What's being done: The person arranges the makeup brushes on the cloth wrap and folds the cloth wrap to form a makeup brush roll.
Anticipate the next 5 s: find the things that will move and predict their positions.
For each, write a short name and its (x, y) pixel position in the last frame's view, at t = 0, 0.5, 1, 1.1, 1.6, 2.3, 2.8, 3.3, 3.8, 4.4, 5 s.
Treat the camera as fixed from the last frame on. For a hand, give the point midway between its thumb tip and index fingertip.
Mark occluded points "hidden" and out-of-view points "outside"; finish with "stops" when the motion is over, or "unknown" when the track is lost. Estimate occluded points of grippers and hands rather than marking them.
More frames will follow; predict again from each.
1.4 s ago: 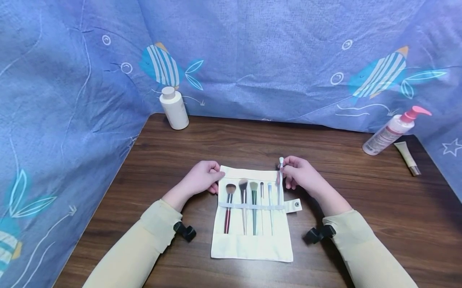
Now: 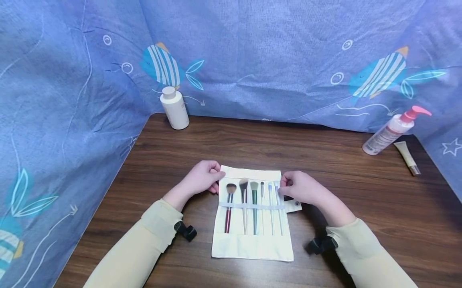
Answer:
white cloth brush wrap: (252, 213) (252, 213) (257, 214) (259, 216) (269, 214) (271, 209) (269, 207) (269, 201) stops
slim white makeup brush: (279, 208) (279, 208) (282, 205) (283, 203) (278, 184) (265, 181) stops
left hand: (223, 176) (224, 174) (226, 173) (224, 175) (222, 206) (229, 237) (226, 234) (226, 221) (225, 204) (254, 215) (259, 227)
right hand: (283, 191) (292, 210) (294, 206) (293, 201) (285, 176) (282, 181) (305, 243) (308, 227) (309, 208) (308, 206) (285, 213)

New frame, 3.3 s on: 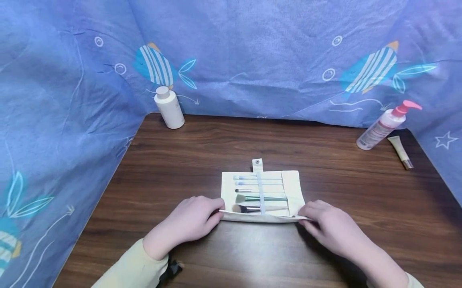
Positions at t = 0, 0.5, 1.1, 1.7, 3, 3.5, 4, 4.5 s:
white cloth brush wrap: (262, 198) (261, 196) (262, 194) (261, 195) (261, 184) stops
left hand: (219, 218) (219, 202) (247, 212) (252, 224) (232, 176) (249, 197) (250, 200) (249, 202)
right hand: (300, 222) (301, 204) (300, 202) (278, 209) (290, 181) (284, 179) (276, 179) (260, 174)

